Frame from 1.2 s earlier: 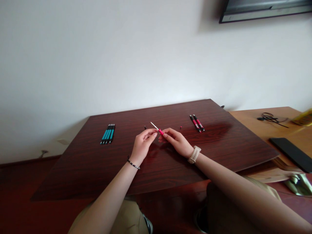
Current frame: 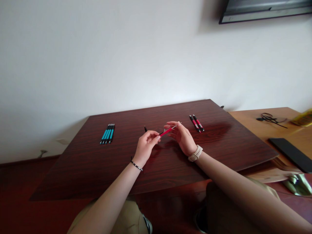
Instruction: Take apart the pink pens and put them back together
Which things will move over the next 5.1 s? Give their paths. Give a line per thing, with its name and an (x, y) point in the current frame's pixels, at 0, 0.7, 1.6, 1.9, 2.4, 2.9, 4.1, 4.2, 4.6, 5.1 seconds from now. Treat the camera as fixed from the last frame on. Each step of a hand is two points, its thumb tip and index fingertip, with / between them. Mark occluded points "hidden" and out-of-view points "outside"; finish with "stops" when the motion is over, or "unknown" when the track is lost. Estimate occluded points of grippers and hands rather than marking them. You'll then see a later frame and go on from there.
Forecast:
pink pen barrel: (166, 132) (165, 131) (166, 130) (166, 130) (166, 130) (186, 117) (189, 120) stops
left hand: (160, 137)/(159, 136) (159, 136)/(157, 134) (157, 135)/(159, 130) (156, 135)/(159, 131) (157, 135)/(158, 131) (154, 134)/(158, 132) (172, 145)/(177, 143) (177, 146)/(180, 140) (190, 140)/(184, 127) (191, 139)/(183, 127)
right hand: (178, 123)/(168, 124) (175, 124)/(167, 127) (176, 123)/(171, 124) (176, 123)/(170, 124) (176, 123)/(170, 125) (197, 108)/(190, 113) (195, 111)/(189, 117) (195, 110)/(190, 116) stops

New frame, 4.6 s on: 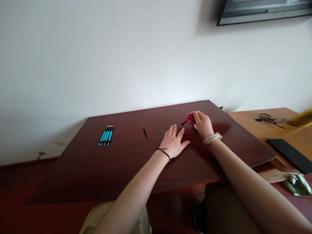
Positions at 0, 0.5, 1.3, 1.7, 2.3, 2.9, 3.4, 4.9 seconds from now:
pink pen barrel: (188, 120) (188, 120) (178, 124) (177, 125) (173, 124) (171, 126) (167, 128) (166, 131)
left hand: (189, 142)/(183, 129) (190, 141)/(182, 128) (155, 130)/(168, 122) (155, 131)/(168, 123) (159, 132)/(159, 120) (169, 138)/(164, 121) (153, 128)/(158, 134) (154, 132)/(152, 140)
right hand: (194, 111)/(188, 116) (195, 111)/(189, 116) (188, 117)/(181, 121) (188, 118)/(180, 122) (183, 120)/(175, 121) (177, 125)/(173, 125) (177, 125)/(173, 125) (175, 127)/(170, 128)

